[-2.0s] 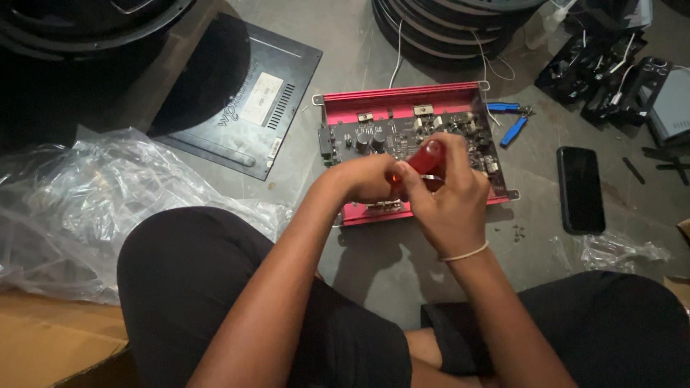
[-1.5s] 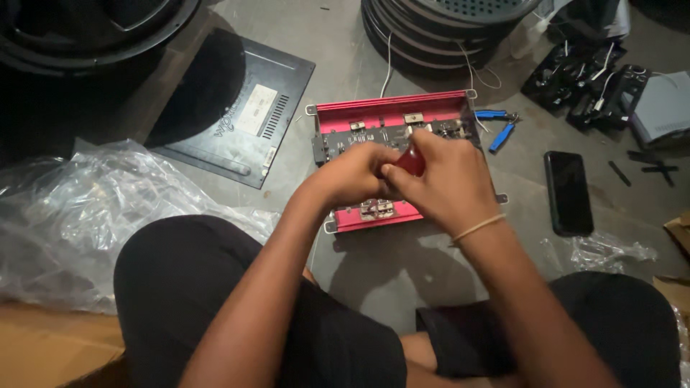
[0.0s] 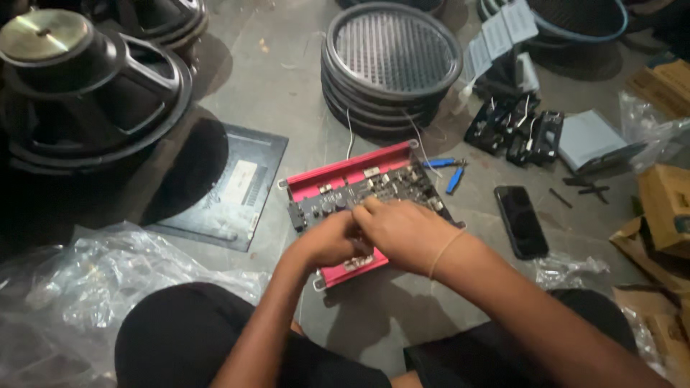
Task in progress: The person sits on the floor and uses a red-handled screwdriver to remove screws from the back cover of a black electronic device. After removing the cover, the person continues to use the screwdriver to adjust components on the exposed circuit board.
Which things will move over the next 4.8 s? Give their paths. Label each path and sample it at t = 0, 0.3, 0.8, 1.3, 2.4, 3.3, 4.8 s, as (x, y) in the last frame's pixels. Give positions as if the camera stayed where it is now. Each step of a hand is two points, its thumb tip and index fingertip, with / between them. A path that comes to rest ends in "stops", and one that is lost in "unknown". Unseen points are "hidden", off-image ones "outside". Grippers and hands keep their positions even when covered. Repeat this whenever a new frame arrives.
left hand: (363, 251)/(372, 235) (367, 246)/(373, 239) (380, 245)/(382, 231) (378, 233)/(380, 224) (370, 209)/(374, 213) (372, 217)/(373, 213) (377, 240)/(382, 216)
right hand: (371, 236)/(368, 222) (362, 225)/(380, 214) (369, 234)/(369, 219) (370, 214)/(381, 204) (370, 203)/(388, 197) (371, 211)/(380, 199) (378, 221)/(387, 201)

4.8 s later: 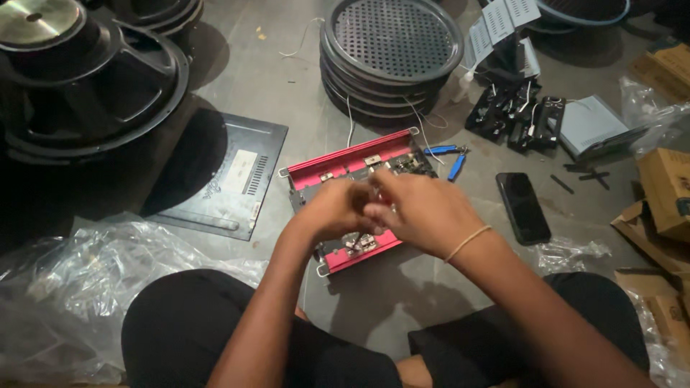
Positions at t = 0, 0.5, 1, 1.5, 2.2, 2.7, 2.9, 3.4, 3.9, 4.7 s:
red-handled screwdriver: (377, 200) (376, 192) (371, 205) (366, 207) (389, 191) (388, 179) (383, 190) (386, 193) (421, 197) (507, 238)
left hand: (377, 231)/(381, 206) (378, 225)/(377, 203) (378, 230)/(381, 198) (373, 230)/(378, 206) (381, 210)/(394, 195) (390, 200)/(397, 175) (385, 202)/(388, 176) (378, 220)/(386, 189) (363, 233)/(372, 223) (340, 199)/(337, 192)
right hand: (377, 212)/(386, 191) (370, 206)/(381, 187) (368, 203)/(376, 191) (374, 208)/(369, 192) (378, 199)/(388, 171) (383, 186)/(385, 165) (372, 195)/(375, 166) (384, 192)/(379, 168) (425, 187)/(427, 156) (542, 232)/(549, 216)

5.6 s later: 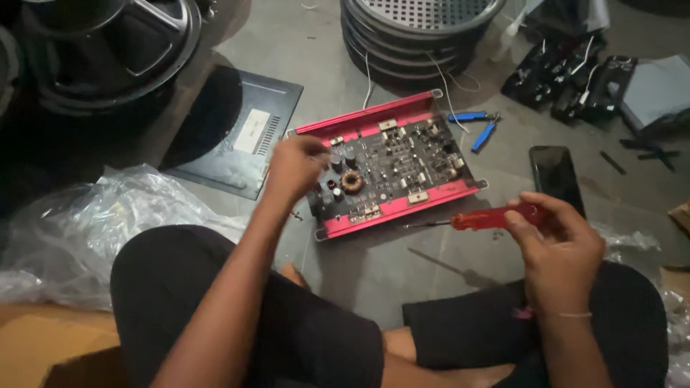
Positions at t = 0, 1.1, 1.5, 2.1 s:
red-handled screwdriver: (480, 220) (389, 167) stops
left hand: (331, 159)/(329, 149) (391, 188)/(402, 168) (386, 187)/(403, 168) (390, 183)/(399, 170)
right hand: (509, 214)/(521, 193) (383, 154)/(385, 127) (382, 155)/(389, 131) (375, 158)/(376, 136)

